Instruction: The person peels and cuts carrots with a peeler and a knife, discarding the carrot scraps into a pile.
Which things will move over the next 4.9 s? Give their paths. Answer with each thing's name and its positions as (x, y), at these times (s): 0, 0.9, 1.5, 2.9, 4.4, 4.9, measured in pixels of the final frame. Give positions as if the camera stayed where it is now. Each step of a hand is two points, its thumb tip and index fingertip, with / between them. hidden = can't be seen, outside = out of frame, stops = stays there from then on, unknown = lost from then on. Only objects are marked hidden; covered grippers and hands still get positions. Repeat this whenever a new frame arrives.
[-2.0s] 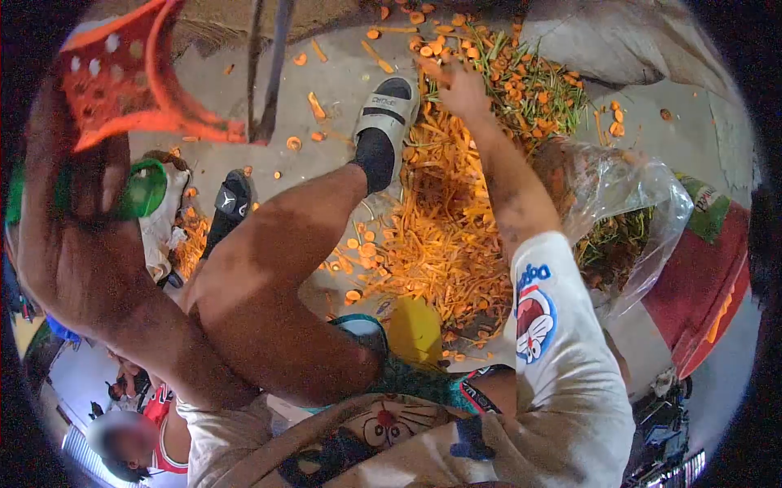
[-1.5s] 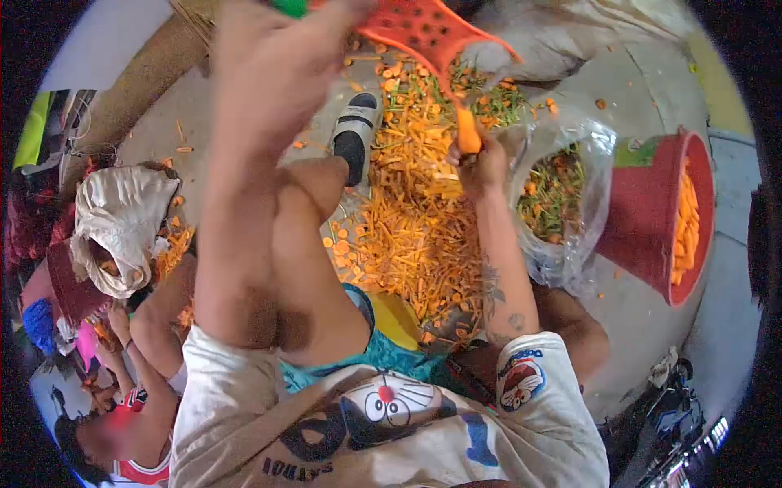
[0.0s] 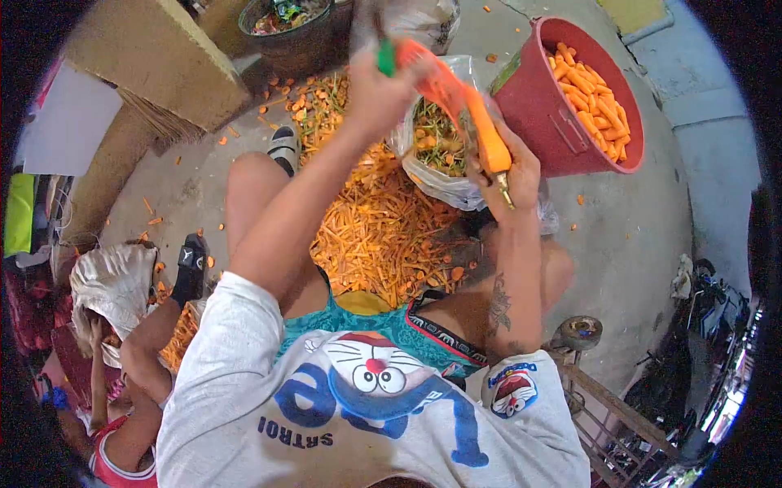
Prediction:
orange-red plastic peeler: (434, 78) (412, 58) (438, 139) (362, 152) (363, 69) (438, 104)
green-handled knife: (384, 46) (355, 32) (453, 111) (390, 95) (352, 36) (410, 56)
tapered carrot with short stem: (487, 137) (476, 147) (483, 139) (603, 103) hidden hidden
thick carrot: hidden hidden hidden hidden (451, 95) (464, 142)
left hand: (433, 62)/(427, 61) (406, 47)/(398, 45) (434, 125)/(435, 107) (372, 114)/(363, 108) (357, 54)/(347, 45) (440, 84)/(430, 86)
right hand: (505, 132)/(471, 116) (493, 137)/(465, 128) (480, 136)/(482, 137) (614, 110)/(593, 90) (450, 114)/(446, 108) (474, 124)/(451, 115)

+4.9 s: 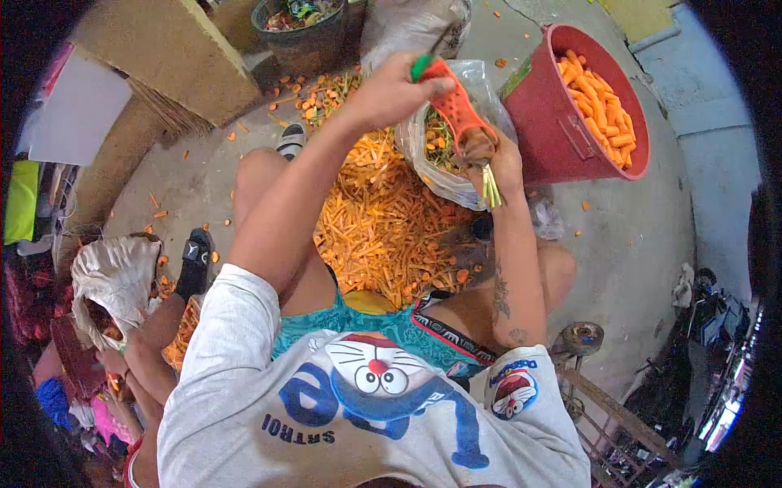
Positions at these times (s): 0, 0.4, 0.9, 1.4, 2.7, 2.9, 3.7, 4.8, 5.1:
orange-red plastic peeler: (455, 105) (408, 102) (438, 119) (428, 57) (483, 139) (416, 56) (479, 140) (466, 108) (485, 142)
green-handled knife: (429, 57) (419, 72) (442, 75) (379, 22) (438, 89) (358, 27) (439, 100) (418, 70) (443, 100)
thick carrot: (477, 144) (514, 123) (508, 136) (482, 142) (494, 171) (485, 144) (493, 174) (492, 160) (500, 174)
left hand: (457, 86)/(447, 88) (403, 93)/(397, 77) (437, 96)/(432, 85) (432, 44)/(425, 40) (463, 88)/(456, 84) (404, 35)/(396, 32) (462, 91)/(452, 84) (458, 86)/(447, 81) (470, 94)/(460, 86)
right hand: (487, 126)/(464, 117) (536, 125)/(519, 114) (527, 129)/(508, 116) (506, 138)/(479, 123) (513, 131)/(485, 113) (504, 137)/(477, 118) (501, 130)/(474, 114) (513, 142)/(484, 130) (512, 129)/(483, 116)

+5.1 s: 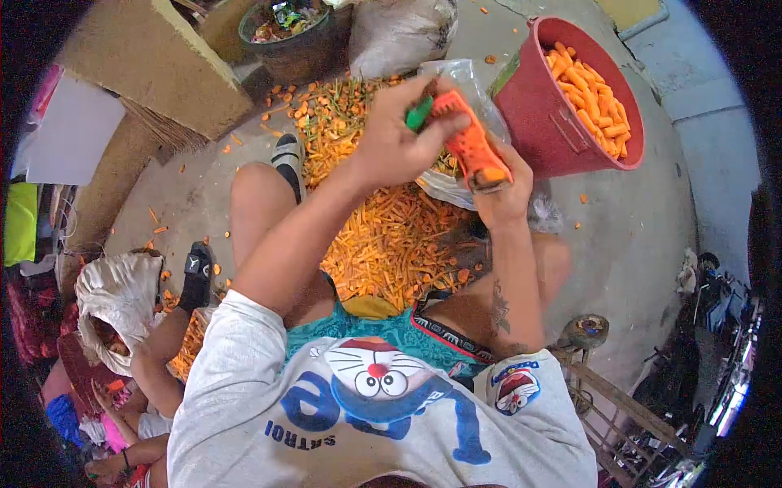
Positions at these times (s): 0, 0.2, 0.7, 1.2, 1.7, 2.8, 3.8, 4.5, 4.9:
orange-red plastic peeler: (470, 144) (402, 61) (469, 142) (390, 57) (399, 164) (423, 121) (412, 74) (350, 57) (352, 59)
green-handled knife: (425, 105) (336, 36) (420, 103) (341, 37) (418, 112) (418, 90) (348, 42) (296, 36) (304, 36)
thick carrot: (489, 174) (475, 142) (486, 169) (473, 141) (490, 142) (489, 147) (504, 136) hidden hidden
left hand: (452, 96)/(441, 89) (388, 43)/(382, 37) (443, 93)/(434, 85) (389, 48)/(382, 42) (404, 126)/(400, 117) (416, 100)/(407, 87) (397, 54)/(392, 50) (340, 37)/(334, 37) (347, 41)/(339, 39)
right hand: (498, 128)/(468, 117) (497, 138)/(467, 125) (501, 137)/(473, 128) (498, 137)/(467, 131) (515, 132)/(480, 117) (511, 129)/(484, 128) (515, 121)/(495, 115) (453, 172)/(450, 161) (445, 147)/(452, 142)

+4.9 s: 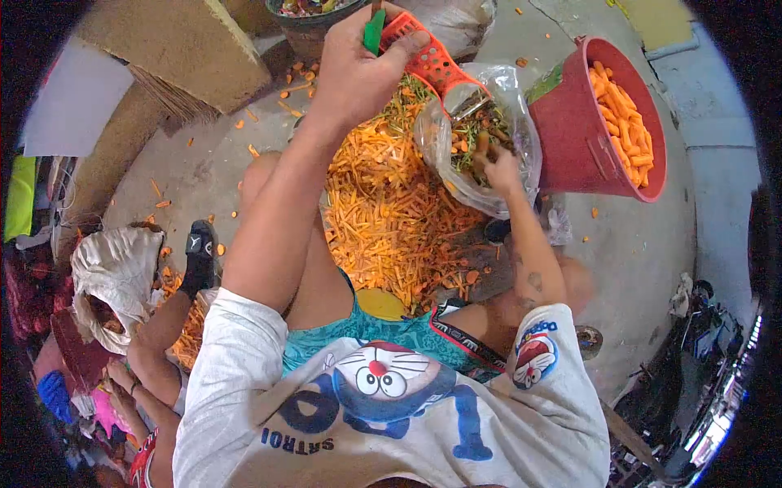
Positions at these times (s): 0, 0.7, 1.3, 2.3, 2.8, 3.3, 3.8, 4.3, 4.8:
orange-red plastic peeler: (428, 59) (515, 151) (467, 71) (460, 70) (523, 172) (480, 94) (483, 101) (517, 161) (481, 106)
green-handled knife: (375, 21) (488, 91) (407, 33) (398, 36) (484, 109) (418, 50) (422, 56) (468, 102) (432, 53)
slender carrot with long green stem: (483, 145) (521, 180) (526, 165) (529, 167) (534, 202) (524, 175) (528, 169) (529, 196) (517, 180)
left hand: (426, 38)/(414, 33) (522, 132)/(514, 117) (461, 56)/(454, 51) (466, 63)/(456, 57) (509, 123)/(501, 115) (482, 82)/(472, 73) (481, 89)/(470, 80) (505, 114)/(497, 108) (467, 66)/(460, 63)
right hand: (480, 153)/(485, 148) (537, 145)/(514, 135) (544, 159)/(518, 148) (546, 158)/(516, 139) (545, 156)/(520, 145) (540, 166)/(518, 149) (545, 157)/(515, 142) (546, 159)/(518, 145) (532, 164)/(507, 147)

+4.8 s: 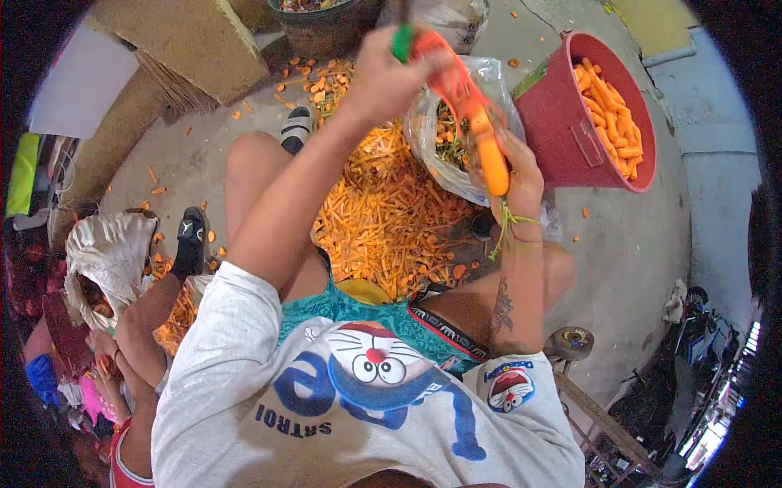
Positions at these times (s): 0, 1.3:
orange-red plastic peeler: (450, 78) (409, 162)
green-handled knife: (403, 32) (442, 114)
left hand: (435, 42)/(429, 40) (429, 125)/(432, 111)
right hand: (502, 133)/(479, 121) (495, 136)/(491, 141)

